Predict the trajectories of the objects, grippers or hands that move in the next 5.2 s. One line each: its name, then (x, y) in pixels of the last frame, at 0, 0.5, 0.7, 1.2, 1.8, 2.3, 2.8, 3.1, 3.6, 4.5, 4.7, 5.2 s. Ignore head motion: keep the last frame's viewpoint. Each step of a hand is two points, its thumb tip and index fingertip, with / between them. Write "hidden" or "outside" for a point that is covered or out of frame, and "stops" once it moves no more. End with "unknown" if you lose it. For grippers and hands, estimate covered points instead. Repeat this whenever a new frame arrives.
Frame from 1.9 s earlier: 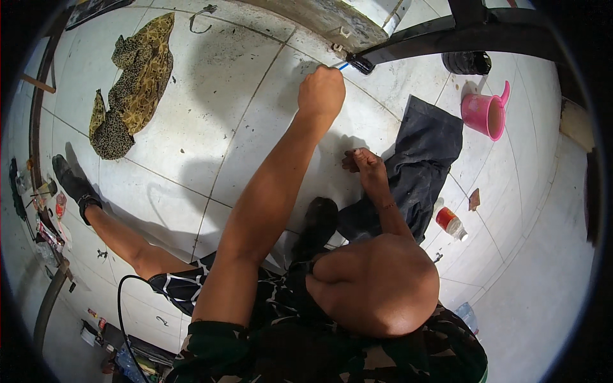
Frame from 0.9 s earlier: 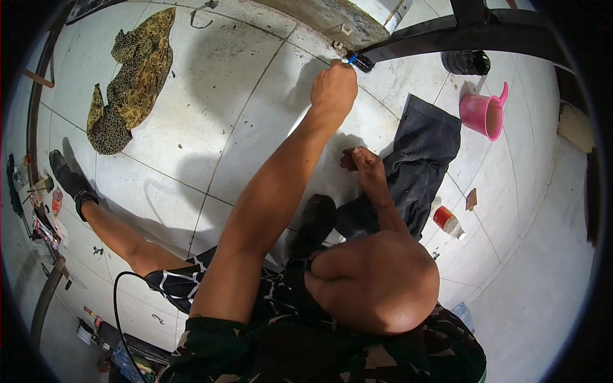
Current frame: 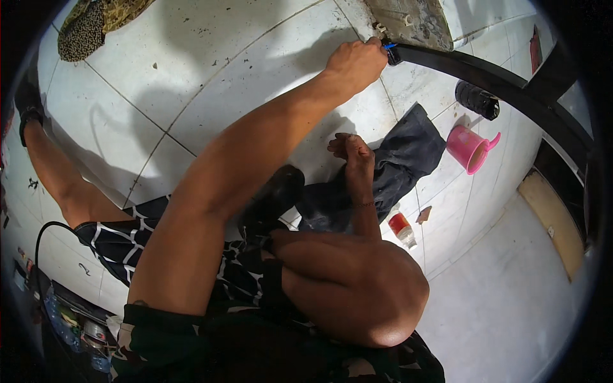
small blue paintbrush: (389, 46) (394, 44) (396, 45) (395, 44) (405, 49) (392, 43) (404, 51) (427, 54) (427, 55) (439, 55) (452, 66) (421, 57)
left hand: (371, 58)/(370, 53) (376, 63)/(376, 57) (378, 64)/(378, 60) (379, 63)/(380, 60) (381, 59)/(382, 56) (373, 58)/(372, 56) (383, 65)/(384, 60) (401, 68)/(405, 61) (399, 69)/(401, 61) (414, 71)/(412, 65) (430, 87)/(426, 81) (395, 74)/(395, 67)

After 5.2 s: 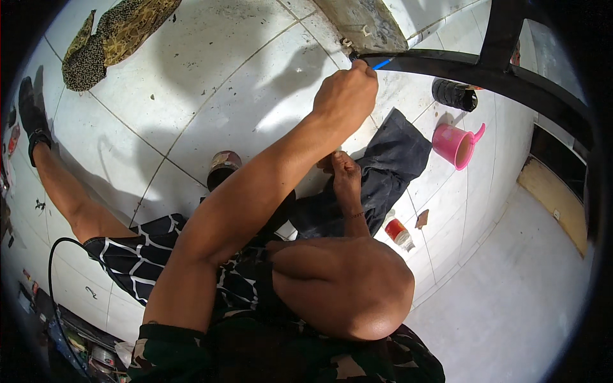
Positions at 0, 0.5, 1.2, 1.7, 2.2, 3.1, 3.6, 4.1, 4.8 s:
small blue paintbrush: (382, 64) (400, 62) (374, 62) (404, 69) (376, 74) (434, 92) (433, 94) (425, 82) (429, 91)
left hand: (360, 84)/(360, 77) (378, 82)/(378, 76) (363, 78)/(360, 78) (381, 94)/(382, 89) (365, 84)/(364, 91) (422, 104)/(417, 109) (419, 104)/(414, 114) (407, 99)/(407, 97) (395, 101)/(402, 97)

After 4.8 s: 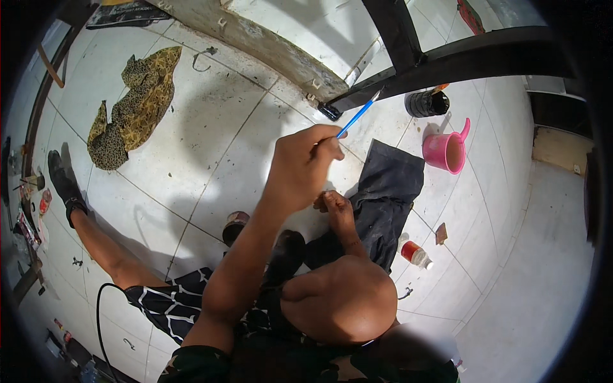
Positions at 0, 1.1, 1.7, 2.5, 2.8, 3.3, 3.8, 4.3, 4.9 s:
small blue paintbrush: (355, 118) (355, 163) (367, 159) (373, 176) (444, 244) (446, 270) (430, 252) (392, 192) (377, 159)
clear plastic bottle with red label: (415, 255) (415, 255) (415, 255) (415, 255) (415, 255) (415, 255) (415, 249) (373, 194) (329, 154)
small white bottle cap: (428, 265) (428, 265) (428, 265) (428, 265) (428, 265) (428, 265) hidden hidden (377, 171)
left hand: (327, 139)/(336, 133) (323, 186)/(314, 146) (163, 141)/(227, 93) (132, 120)/(148, 100) (162, 108)/(168, 92) (183, 100)/(186, 85) (285, 142)/(285, 110) (370, 209)/(376, 174) (339, 173)/(338, 137)
right hand: (326, 192)/(318, 198) (352, 169)/(350, 165) (373, 171)/(373, 168) (384, 193)/(385, 186) (439, 254)/(445, 247) (439, 263)/(449, 262) (421, 253)/(427, 257) (384, 207)/(398, 195) (366, 175)/(379, 164)

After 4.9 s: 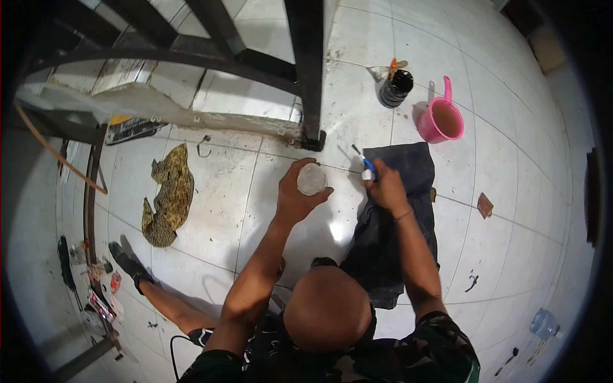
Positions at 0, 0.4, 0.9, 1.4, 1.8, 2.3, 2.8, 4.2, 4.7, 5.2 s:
small blue paintbrush: (368, 164) (336, 179) (199, 172) (158, 179) (166, 185) (167, 189) (169, 187) (179, 180) stops
clear plastic bottle with red label: (310, 179) (261, 192) (178, 203) (148, 209) (155, 205) (156, 206) (147, 216) (180, 230) stops
yellow and black patterned rag: (170, 196) (170, 196) (170, 196) (170, 196) (170, 196) (170, 196) (170, 196) (182, 195) (175, 193) (175, 192)
small white bottle cap: (367, 175) (337, 190) hidden hidden hidden hidden hidden hidden hidden hidden
left hand: (326, 191)/(310, 163) (279, 197)/(259, 176) (191, 202)/(171, 193) (156, 214)/(141, 204) (162, 214)/(149, 203) (163, 215)/(150, 203) (160, 213)/(145, 210) (150, 209)/(147, 211) (153, 192)/(153, 192) (151, 194)/(150, 192)
right hand: (364, 182)/(371, 168) (336, 195)/(340, 177) (215, 172)/(208, 172) (162, 175)/(162, 174) (172, 184)/(172, 184) (176, 194)/(174, 186) (174, 185)/(174, 184) (183, 178)/(180, 176) stops

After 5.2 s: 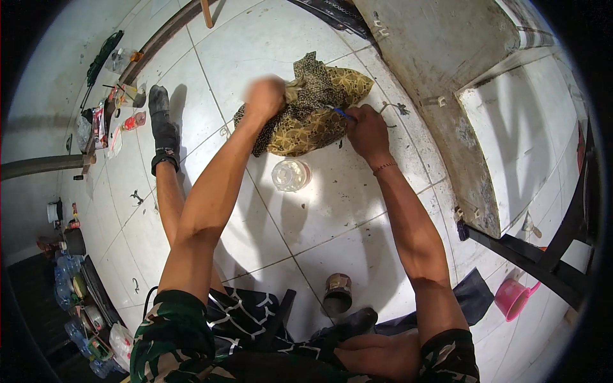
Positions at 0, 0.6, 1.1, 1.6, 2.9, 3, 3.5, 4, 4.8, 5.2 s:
small blue paintbrush: (341, 113) (322, 125) (317, 118) (313, 112) (321, 117) (320, 119) (327, 112) (319, 111) (321, 106) (319, 106)
yellow and black patterned rag: (306, 110) (308, 113) (312, 111) (308, 112) (312, 108) (316, 107) (321, 106) (322, 105) stops
left hand: (281, 87)/(281, 83) (294, 107)/(291, 103) (304, 110)/(303, 111) (300, 110)/(298, 114) (294, 106)/(294, 105) (292, 108)/(293, 106) (299, 101)/(302, 97) (299, 93)/(296, 95) (299, 89)/(299, 85) (299, 88)/(301, 91)
right hand: (350, 120)/(346, 115) (332, 130)/(323, 122) (329, 125)/(324, 120) (332, 120)/(327, 115) (336, 123)/(332, 118) (335, 125)/(332, 120) (336, 121)/(331, 120) (333, 120)/(330, 121) (336, 111)/(336, 114) (329, 114)/(333, 113)

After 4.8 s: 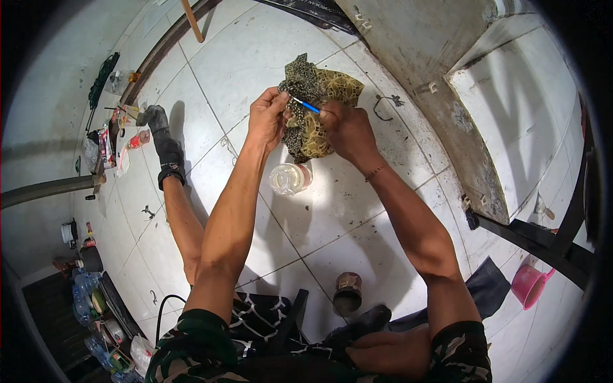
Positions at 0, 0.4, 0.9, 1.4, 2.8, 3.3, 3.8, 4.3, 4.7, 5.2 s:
small blue paintbrush: (310, 107) (309, 108) (328, 99) (309, 105) (309, 103) (309, 99) (312, 92) (299, 98) (320, 93) (400, 194)
yellow and black patterned rag: (314, 103) (314, 102) (301, 104) (307, 101) (305, 100) (304, 102) (302, 102) (302, 99) (304, 102) (304, 106)
left hand: (288, 93)/(287, 89) (288, 92)/(290, 95) (264, 88)/(264, 92) (294, 90)/(293, 79) (282, 85)/(287, 74) (286, 82)/(290, 75) (278, 80)/(281, 76) (272, 75)/(276, 73) (283, 69)/(288, 69) (259, 61)/(263, 61)
right hand: (326, 111)/(327, 114) (320, 114)/(324, 113) (341, 107)/(344, 111) (315, 105)/(316, 111) (323, 108)/(326, 116) (320, 110)/(324, 114) (326, 102)/(331, 101) (308, 103)/(314, 111) (330, 102)/(337, 107) (411, 207)/(409, 199)

